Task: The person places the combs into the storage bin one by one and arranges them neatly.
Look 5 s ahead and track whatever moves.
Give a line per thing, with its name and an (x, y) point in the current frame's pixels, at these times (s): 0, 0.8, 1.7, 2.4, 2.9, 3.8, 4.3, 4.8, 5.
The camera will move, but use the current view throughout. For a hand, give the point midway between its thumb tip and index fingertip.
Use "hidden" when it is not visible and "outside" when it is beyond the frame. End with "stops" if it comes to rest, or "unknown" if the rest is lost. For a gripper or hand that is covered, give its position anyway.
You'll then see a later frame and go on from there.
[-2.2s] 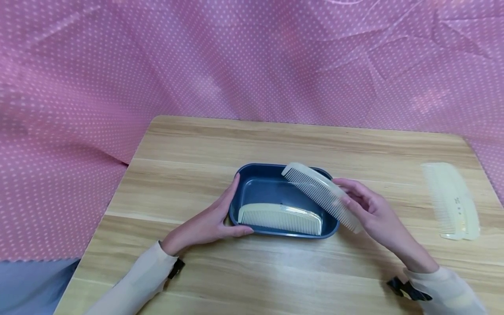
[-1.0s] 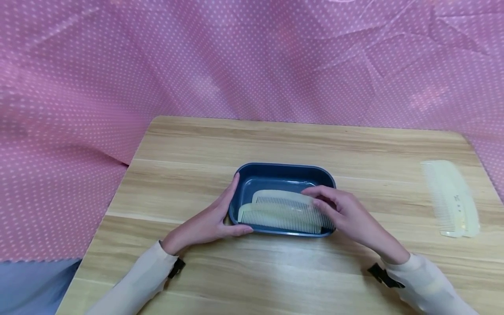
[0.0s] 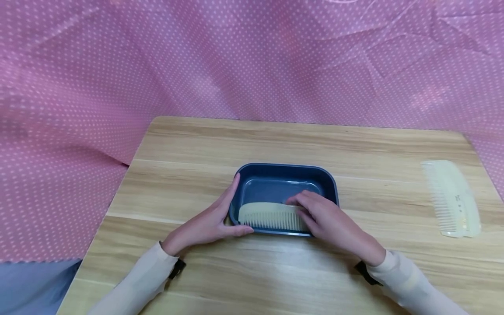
right hand: (287, 207) (288, 203) (327, 185) (345, 185) (361, 186) (392, 188) (403, 190) (412, 194) (413, 195)

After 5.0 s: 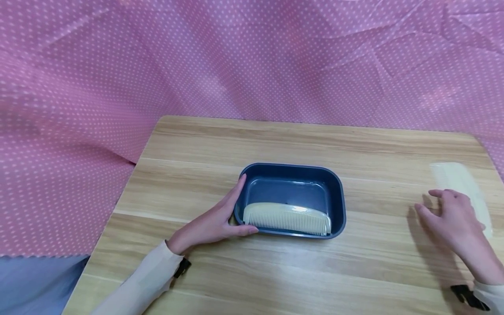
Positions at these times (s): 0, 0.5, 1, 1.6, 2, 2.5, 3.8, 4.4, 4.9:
cream plastic comb: (450, 181) (450, 181) (441, 190) (444, 191) (439, 194) (428, 190) (393, 189) (367, 194) (350, 191)
right hand: (422, 197) (436, 198) (441, 201) (446, 196) (445, 194) (440, 188) (408, 186) (389, 187) (368, 187)

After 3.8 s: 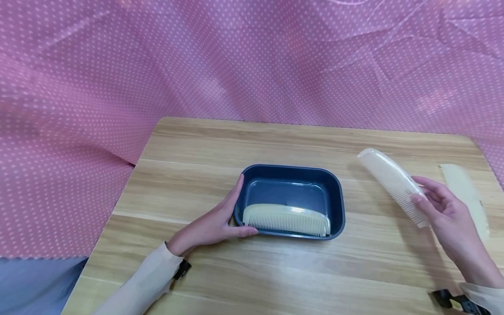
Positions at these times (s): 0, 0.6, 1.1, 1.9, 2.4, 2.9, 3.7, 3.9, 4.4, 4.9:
cream plastic comb: (396, 185) (380, 184) (358, 187) (329, 197) (315, 199) (301, 201) (289, 212) (286, 214) (283, 218) (284, 218)
right hand: (407, 187) (388, 188) (367, 188) (343, 195) (331, 197) (316, 201) (303, 206) (300, 206) (296, 210) (295, 212)

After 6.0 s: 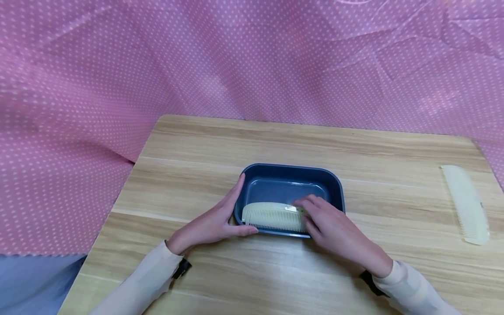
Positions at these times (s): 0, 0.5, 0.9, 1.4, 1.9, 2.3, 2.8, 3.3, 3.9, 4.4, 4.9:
right hand: (293, 210) (299, 200) (303, 199) (319, 198) (332, 195) (346, 195) (371, 195) (403, 195) (421, 197) (431, 203) (438, 205)

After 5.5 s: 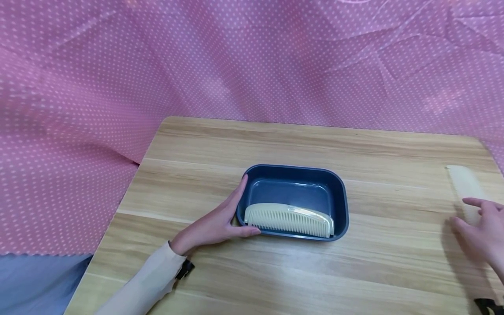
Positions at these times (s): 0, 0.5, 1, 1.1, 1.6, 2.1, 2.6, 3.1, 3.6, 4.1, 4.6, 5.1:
cream plastic comb: (470, 194) (470, 194) (466, 202) (466, 203) (462, 203) (454, 200) (434, 194) (405, 191) (389, 194) (372, 197) (353, 198) (337, 200)
right hand: (458, 208) (465, 207) (470, 209) (470, 208) (471, 207) (465, 207) (443, 202) (422, 197) (407, 199) (390, 202) (373, 204) (359, 205)

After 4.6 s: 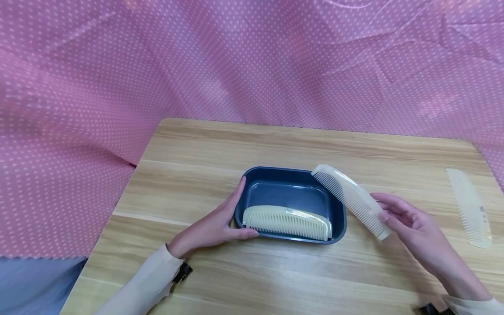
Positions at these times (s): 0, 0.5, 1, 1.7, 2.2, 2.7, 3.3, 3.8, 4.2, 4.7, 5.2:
cream plastic comb: (353, 199) (336, 202) (319, 205) (297, 211) (289, 219) stops
right hand: (371, 206) (357, 207) (344, 207) (321, 210) (311, 213) (307, 214) (303, 214) (305, 213) (314, 207) (330, 205) (347, 202)

